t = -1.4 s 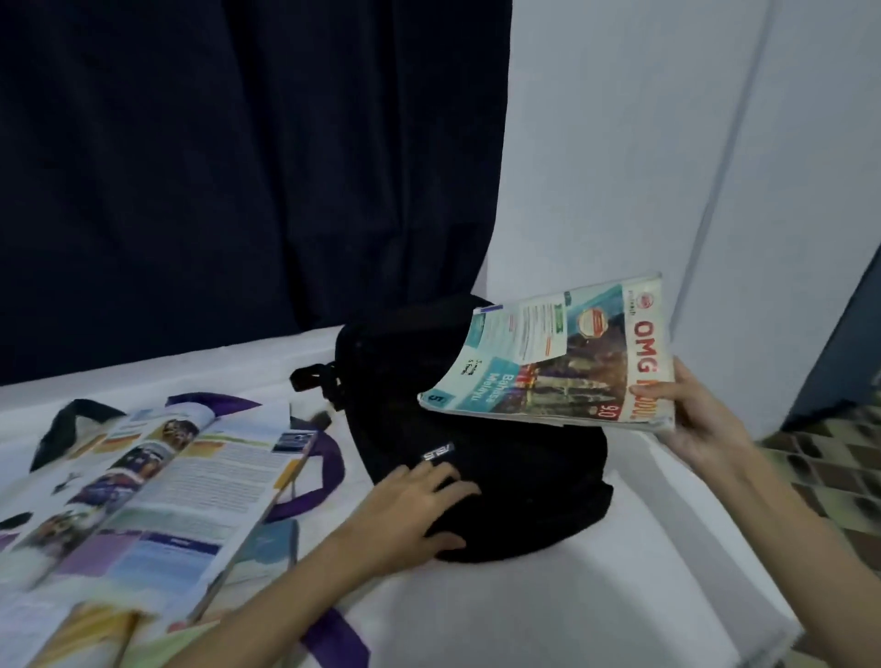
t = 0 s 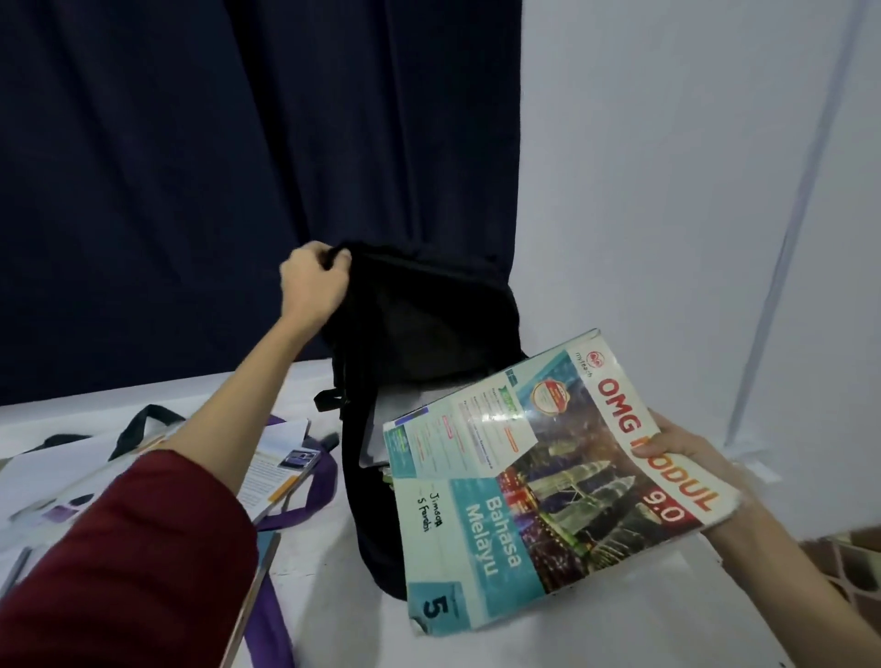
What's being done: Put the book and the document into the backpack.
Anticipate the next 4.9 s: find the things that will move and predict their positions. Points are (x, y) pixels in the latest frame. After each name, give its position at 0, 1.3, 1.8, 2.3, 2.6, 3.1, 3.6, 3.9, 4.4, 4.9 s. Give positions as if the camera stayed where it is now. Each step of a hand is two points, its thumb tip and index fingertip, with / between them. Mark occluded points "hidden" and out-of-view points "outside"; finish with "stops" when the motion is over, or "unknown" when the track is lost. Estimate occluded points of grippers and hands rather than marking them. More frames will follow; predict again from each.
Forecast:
black backpack: (427, 372) (456, 433) (454, 420) (450, 416) (455, 415) (455, 419) (456, 423) (456, 436) (448, 453) (448, 453)
OMG Modul workbook: (544, 482) (447, 400) (439, 407) (431, 398) (433, 397) (440, 401) (436, 396) (427, 402) hidden hidden
pale green Bahasa Melayu textbook: (262, 475) (262, 475) (262, 475) (262, 475) (262, 475) (262, 475) (262, 475) (262, 475) (177, 496) (166, 494)
left hand: (344, 246)/(340, 252) (380, 208)/(378, 221) (391, 202)/(390, 214) (392, 210)/(393, 220) (397, 214)/(399, 224) (396, 221)/(396, 227) (399, 223)/(402, 228) (397, 254)/(401, 259) (234, 463)/(232, 457) (57, 511)/(48, 516)
right hand: (624, 472)/(598, 421) (428, 430)/(476, 417) (443, 444)/(450, 428) (447, 447)/(470, 403) (478, 449)/(478, 407) (486, 442)/(488, 397) (446, 434)/(459, 417) (476, 404)/(477, 406) (304, 444)/(311, 456) (124, 540)/(143, 512)

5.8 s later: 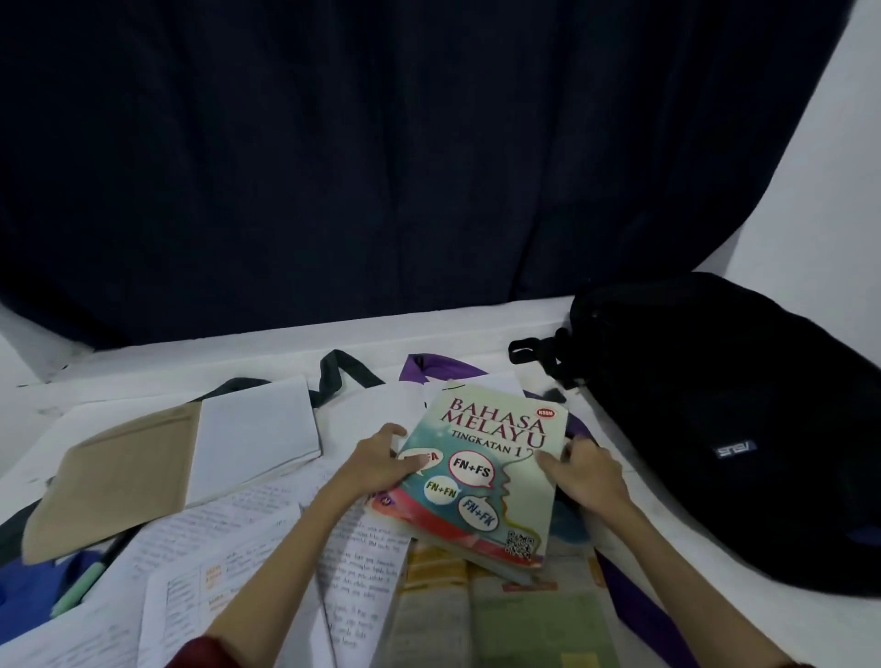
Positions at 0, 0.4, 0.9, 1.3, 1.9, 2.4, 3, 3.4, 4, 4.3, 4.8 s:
black backpack: (736, 420) (736, 420) (736, 420) (736, 420) (736, 420) (736, 420) (766, 453) (752, 479) (769, 413) (799, 417) (746, 383)
pale green Bahasa Melayu textbook: (471, 471) (479, 460) (487, 362) (489, 376) (588, 368) (867, 382) outside outside outside (873, 343) (863, 355)
left hand: (429, 454)/(408, 438) (434, 432)/(422, 415) (434, 382)/(422, 347) (448, 386)/(443, 372) (521, 348)/(529, 340) (795, 320)/(805, 292) (831, 490)/(792, 482) (673, 374)/(696, 384) (827, 194)/(822, 176) outside (786, 144)/(793, 134)
right hand: (537, 451)/(560, 457) (533, 432)/(548, 453) (539, 331)/(546, 310) (532, 321)/(566, 280) (620, 347)/(616, 326) outside outside outside outside outside outside

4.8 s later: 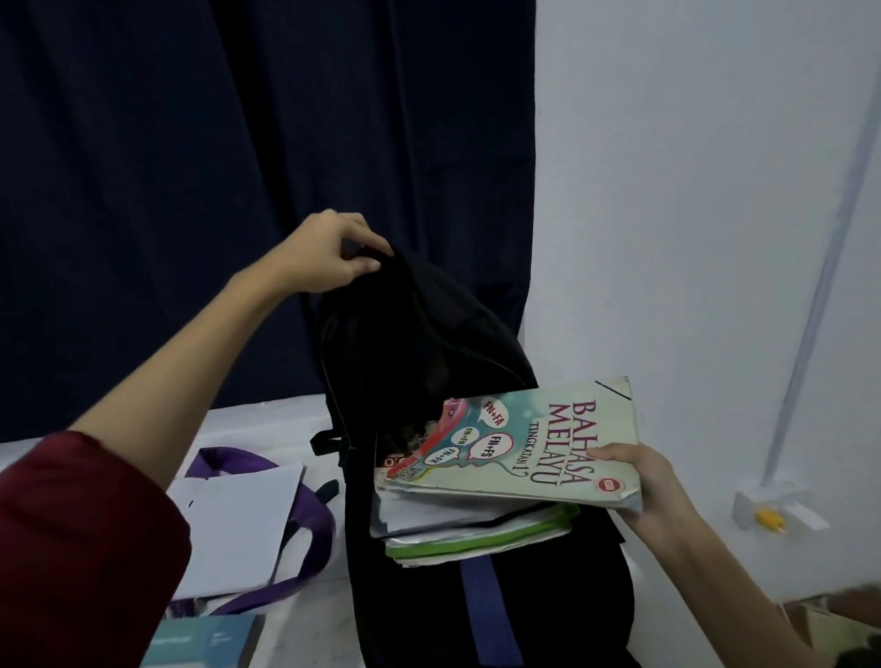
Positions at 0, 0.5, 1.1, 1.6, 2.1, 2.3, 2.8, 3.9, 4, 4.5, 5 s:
black backpack: (468, 475) (467, 461) (467, 464) (471, 458) (468, 449) (468, 452) (470, 454) (471, 460) (468, 460) (472, 490) (472, 490)
pale green Bahasa Melayu textbook: (523, 448) (467, 435) (466, 449) (448, 450) (447, 432) (450, 436) (454, 433) (445, 437) (438, 437) hidden hidden
white Buku Latihan exercise book: (234, 530) (234, 530) (234, 530) (234, 530) (234, 530) (234, 530) (234, 530) (234, 530) (234, 530) (234, 530) (199, 537)
left hand: (378, 264)/(395, 254) (421, 231)/(435, 206) (426, 248)/(443, 221) (429, 237)/(456, 213) (422, 232)/(448, 207) (422, 236)/(448, 211) (422, 243)/(449, 218) (415, 250)/(441, 225) (408, 256)/(432, 232) (245, 436)/(261, 428) (130, 571)/(150, 551)
right hand: (583, 464)/(573, 436) (476, 451)/(511, 424) (450, 469)/(508, 457) (449, 482)/(460, 480) (479, 448)/(497, 455) (491, 464)/(523, 437) (391, 486)/(403, 435) (451, 463)/(450, 442) (447, 447)/(452, 433) (322, 404)/(330, 416) (252, 520)/(281, 526)

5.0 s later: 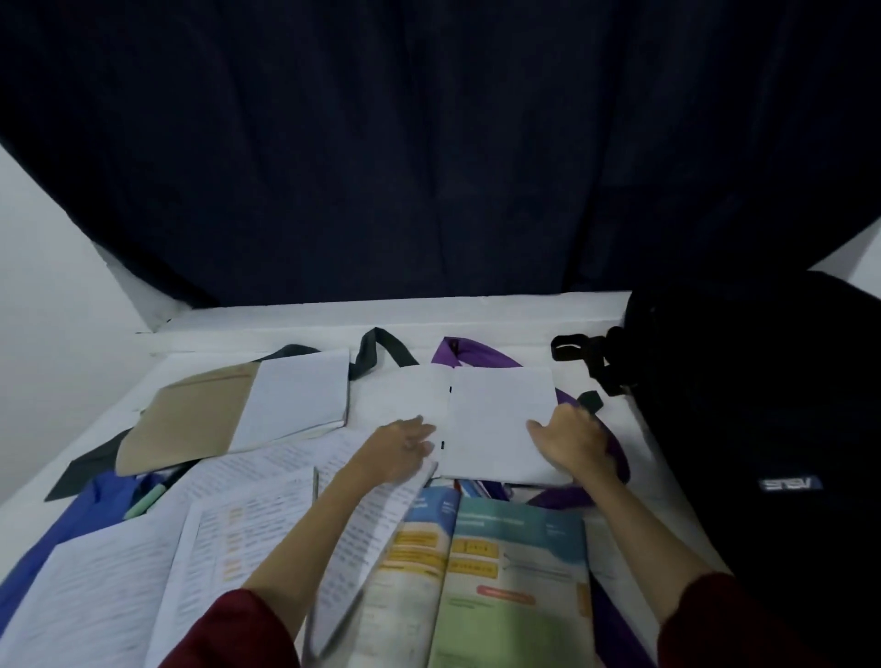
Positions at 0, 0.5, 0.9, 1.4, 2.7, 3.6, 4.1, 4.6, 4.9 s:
black backpack: (771, 441) (771, 441) (771, 441) (771, 441) (771, 441) (777, 476) (740, 421) (727, 407) (726, 401)
white Buku Latihan exercise book: (454, 420) (488, 376) (518, 327) (550, 320) (603, 334) outside outside (828, 381) (814, 391)
left hand: (427, 444)/(430, 428) (423, 404)/(422, 383) (398, 336)/(392, 333) (372, 319)/(415, 337) (528, 340)/(543, 322) (834, 527)/outside (793, 195)/(822, 168) (876, 142)/outside (876, 130)/outside
right hand: (534, 419)/(555, 429) (543, 342)/(552, 342) (573, 298)/(578, 254) (587, 308)/(589, 262) (653, 350)/(657, 319) outside outside (849, 400)/(823, 412) (863, 436)/(854, 404)

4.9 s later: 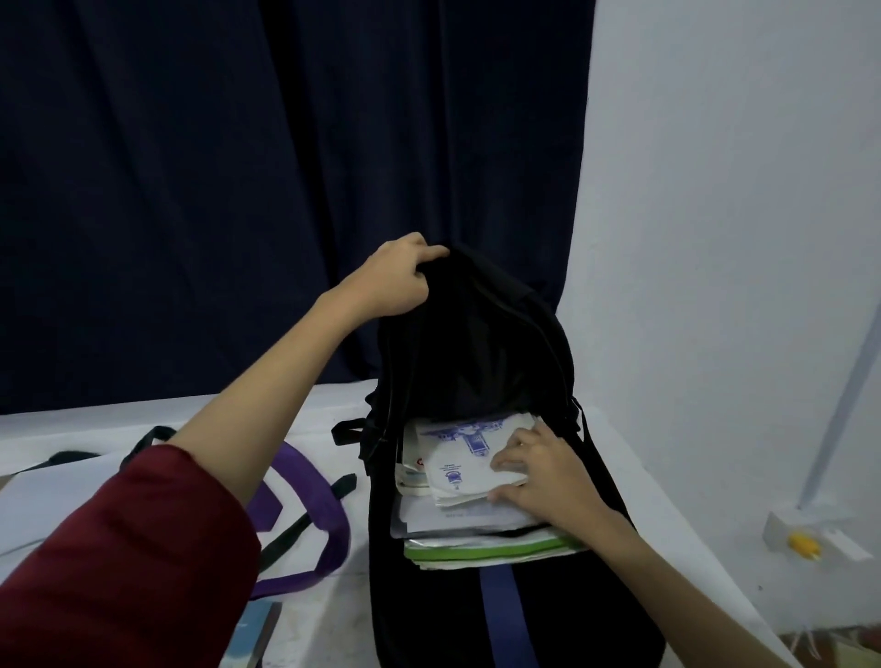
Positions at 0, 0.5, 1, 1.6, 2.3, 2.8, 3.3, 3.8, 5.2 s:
black backpack: (493, 468) (488, 438) (492, 449) (498, 455) (496, 439) (496, 439) (496, 439) (496, 439) (500, 543)
white Buku Latihan exercise book: (475, 455) (460, 428) stops
brown exercise book: (52, 499) (52, 499) (52, 499) (52, 499) (52, 499) outside outside outside (613, 497)
left hand: (413, 267)/(450, 242) (423, 239)/(463, 205) (415, 259)/(462, 239) (415, 270)/(456, 244) (62, 528)/(86, 505) outside outside outside (410, 497)/(432, 498)
right hand: (480, 489)/(488, 463) (453, 446)/(465, 430) (456, 440)/(474, 434) (467, 448)/(483, 454) (180, 488)/(185, 502) (33, 545)/(53, 557) (76, 509)/(78, 514) (48, 442)/(105, 409) (678, 477)/(653, 448)

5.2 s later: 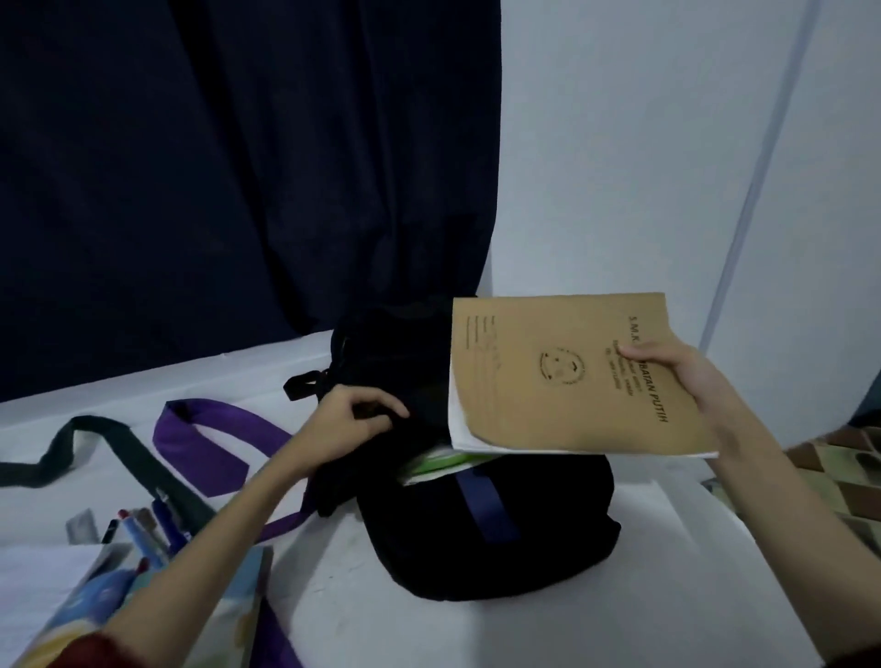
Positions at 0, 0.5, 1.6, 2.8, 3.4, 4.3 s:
black backpack: (461, 461) (456, 415) (450, 374) (443, 364) (438, 444) (438, 444)
brown exercise book: (571, 375) (510, 399) (436, 360) (427, 360) hidden hidden
left hand: (387, 420)/(410, 415) (392, 231)/(396, 222) (383, 128)/(394, 127) (380, 149)/(390, 148) (203, 509)/(222, 495) outside
right hand: (616, 353)/(593, 337) (547, 369)/(534, 354) (437, 370)/(433, 368) (443, 347)/(476, 342) (310, 405)/(321, 413) outside

